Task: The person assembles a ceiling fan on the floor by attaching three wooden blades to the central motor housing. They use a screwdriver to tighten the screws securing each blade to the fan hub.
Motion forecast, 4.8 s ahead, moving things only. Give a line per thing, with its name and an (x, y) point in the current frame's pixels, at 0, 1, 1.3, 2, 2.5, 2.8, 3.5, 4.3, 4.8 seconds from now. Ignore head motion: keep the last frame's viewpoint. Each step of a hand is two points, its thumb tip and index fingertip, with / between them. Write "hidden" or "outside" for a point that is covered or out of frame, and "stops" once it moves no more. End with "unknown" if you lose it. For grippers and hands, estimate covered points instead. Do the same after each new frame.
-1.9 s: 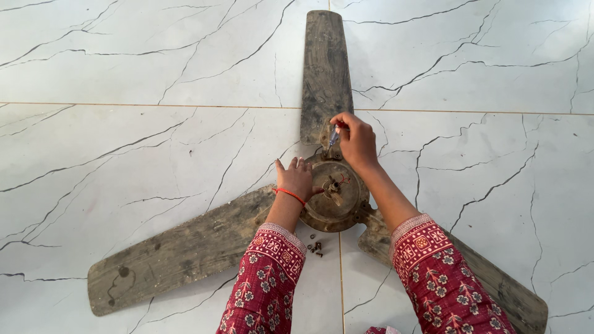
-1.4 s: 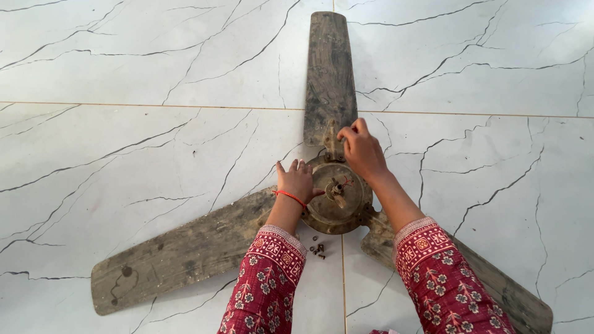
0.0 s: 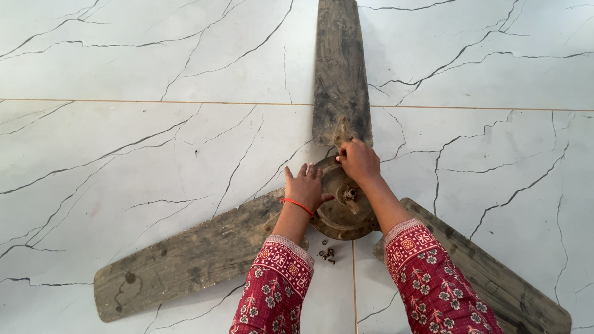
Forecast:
left hand: (335, 199)/(320, 167) (335, 199)/(319, 167) (334, 199)/(321, 165) (335, 198)/(321, 164) (334, 198)/(322, 165) (334, 199)/(321, 166) (336, 197)/(323, 161) (317, 204)/(314, 161) (322, 214)/(317, 164)
right hand: (337, 159)/(343, 156) (342, 156)/(345, 154) (343, 156)/(343, 155) (335, 160)/(345, 152) (344, 155)/(345, 154) (348, 150)/(343, 151) (343, 154)/(345, 155) (325, 211)/(329, 201) (326, 241)/(319, 238)

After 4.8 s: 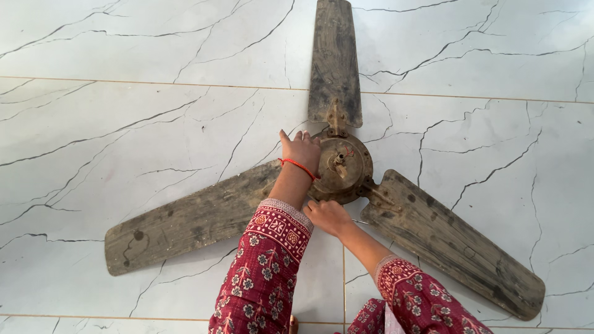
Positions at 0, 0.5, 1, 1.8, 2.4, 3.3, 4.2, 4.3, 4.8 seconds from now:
small clear-handled screwdriver: (360, 222) (357, 225) (359, 217) (383, 188) (403, 163) hidden hidden (357, 202) (332, 225)
left hand: (318, 181)/(316, 136) (319, 180)/(316, 137) (316, 177)/(315, 138) (312, 169)/(311, 141) (322, 166)/(317, 140) (327, 161)/(318, 139) (316, 157)/(308, 128) (317, 156)/(309, 127) (309, 159)/(298, 132)
right hand: (321, 214)/(315, 211) (321, 221)/(320, 219) (316, 211)/(314, 211) (391, 127)/(378, 124) (356, 138)/(358, 138) (362, 131)/(366, 135) (323, 218)/(322, 216) (322, 218)/(321, 217) (303, 218)/(313, 215)

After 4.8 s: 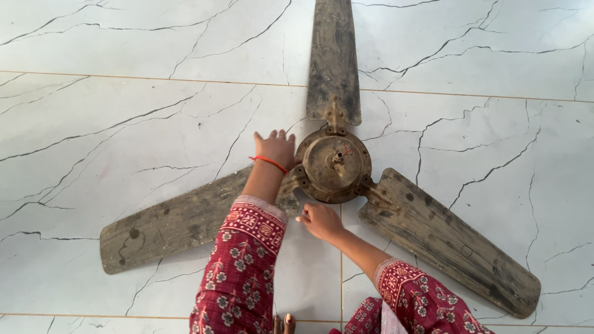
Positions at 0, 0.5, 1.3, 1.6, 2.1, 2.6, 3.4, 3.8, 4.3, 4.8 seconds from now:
small clear-handled screwdriver: (327, 228) (301, 251) (347, 168) (347, 154) (313, 210) (308, 200) (299, 199) (297, 197) (309, 191) hidden
dusty fan blade: (187, 219) (185, 225) (270, 146) (288, 135) (266, 144) (272, 165) (270, 160) (270, 153) stops
left hand: (304, 162)/(292, 134) (271, 168)/(256, 150) (263, 132)/(246, 125) (268, 111)/(250, 131) (242, 101)/(226, 127) (250, 137)/(241, 147) (263, 145)/(240, 147) (271, 143)/(242, 141) (278, 140)/(259, 130) (288, 131)/(269, 109)
right hand: (298, 220)/(308, 217) (281, 209)/(287, 209) (341, 113)/(343, 127) (357, 96)/(352, 108) (289, 175)/(293, 178) (292, 162)/(290, 163) (289, 157)/(289, 156) (284, 158)/(286, 156) (286, 150)/(292, 139) (357, 142)/(357, 134)

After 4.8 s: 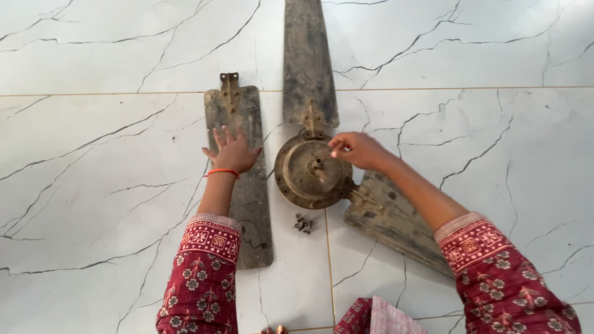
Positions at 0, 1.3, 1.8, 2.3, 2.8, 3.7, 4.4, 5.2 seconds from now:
small clear-handled screwdriver: hidden hidden hidden hidden (390, 155) (309, 203) (291, 207) (277, 207)
dusty fan blade: (418, 227) (409, 207) (389, 161) (357, 131) (314, 138) (254, 169) (254, 183) (249, 184)
left hand: (261, 148)/(239, 125) (337, 179)/(340, 143) (351, 147)/(312, 105) (316, 118)/(320, 134) (263, 93)/(277, 96) (210, 118)/(212, 127) (209, 126)/(213, 142) (211, 128)/(217, 144)
right hand: (333, 154)/(333, 146) (382, 159)/(384, 158) (394, 89)/(390, 95) (393, 59)/(388, 65) (363, 109)/(362, 117) (286, 160)/(283, 162) (275, 167)/(275, 165) (262, 173)/(277, 164)

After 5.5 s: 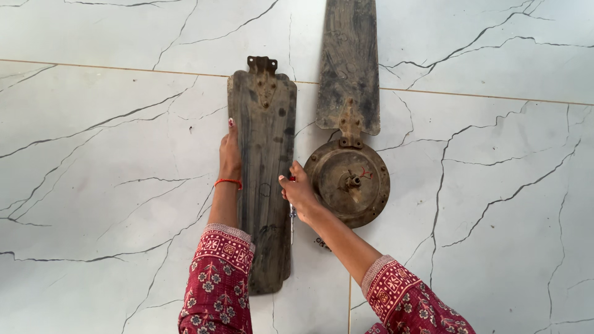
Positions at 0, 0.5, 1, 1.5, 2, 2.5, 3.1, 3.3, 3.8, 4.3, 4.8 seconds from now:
small clear-handled screwdriver: (292, 216) (295, 218) (320, 197) (377, 173) (384, 171) (380, 166) (376, 161) (375, 159) (377, 149) (395, 138) (469, 80)
dusty fan blade: (350, 61) (350, 61) (350, 61) (350, 61) (350, 61) (357, 62) (361, 54) (359, 57) (366, 50) (385, 24) (346, 93)
left hand: (231, 125)/(233, 136) (229, 121)/(236, 130) (262, 113)/(266, 119) (297, 115)/(296, 118) (310, 117)/(305, 121) (309, 125)/(296, 125) (316, 125)/(308, 121) (315, 125)/(304, 121) (324, 127)/(311, 125) (350, 126)/(328, 106) (328, 82)/(281, 30)
right hand: (281, 177)/(297, 162) (278, 179)/(284, 162) (303, 157)/(302, 141) (365, 126)/(367, 119) (373, 131)/(376, 128) (366, 134)/(367, 136) (363, 124)/(364, 130) (362, 125)/(365, 128) (378, 109)/(383, 106) (431, 69)/(429, 78) (439, 61)/(438, 73)

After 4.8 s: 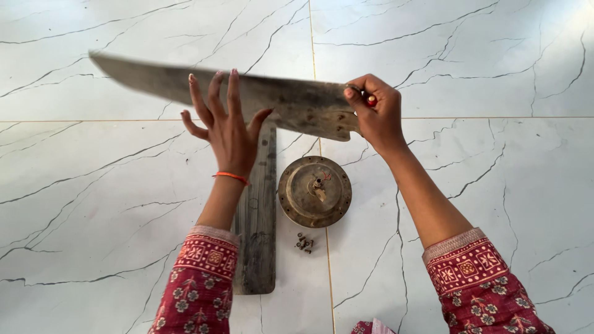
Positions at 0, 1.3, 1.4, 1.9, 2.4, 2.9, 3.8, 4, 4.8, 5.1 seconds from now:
small clear-handled screwdriver: (369, 99) (355, 139) (340, 156) (321, 163) (304, 181) (282, 202) (278, 216) (278, 215) (294, 170) (335, 141)
dusty fan blade: (255, 97) (302, 65) (308, 67) (306, 68) (286, 90) (266, 140) (260, 167) (260, 166) (249, 171) (249, 171)
left hand: (274, 109)/(234, 74) (261, 58)/(262, 69) (267, 52)/(267, 67) (259, 49)/(269, 57) (245, 71)/(252, 72) (223, 124)/(230, 145) (231, 139)/(231, 160) (230, 140)/(233, 159) (260, 126)/(247, 141) (288, 121)/(277, 133)
right hand: (345, 88)/(349, 97) (346, 106)/(341, 99) (326, 119)/(319, 110) (317, 122)/(318, 137) (310, 132)/(310, 142) (288, 154)/(283, 163) (267, 178)/(280, 178) (268, 177)/(285, 177) (281, 138)/(276, 146) (330, 103)/(325, 119)

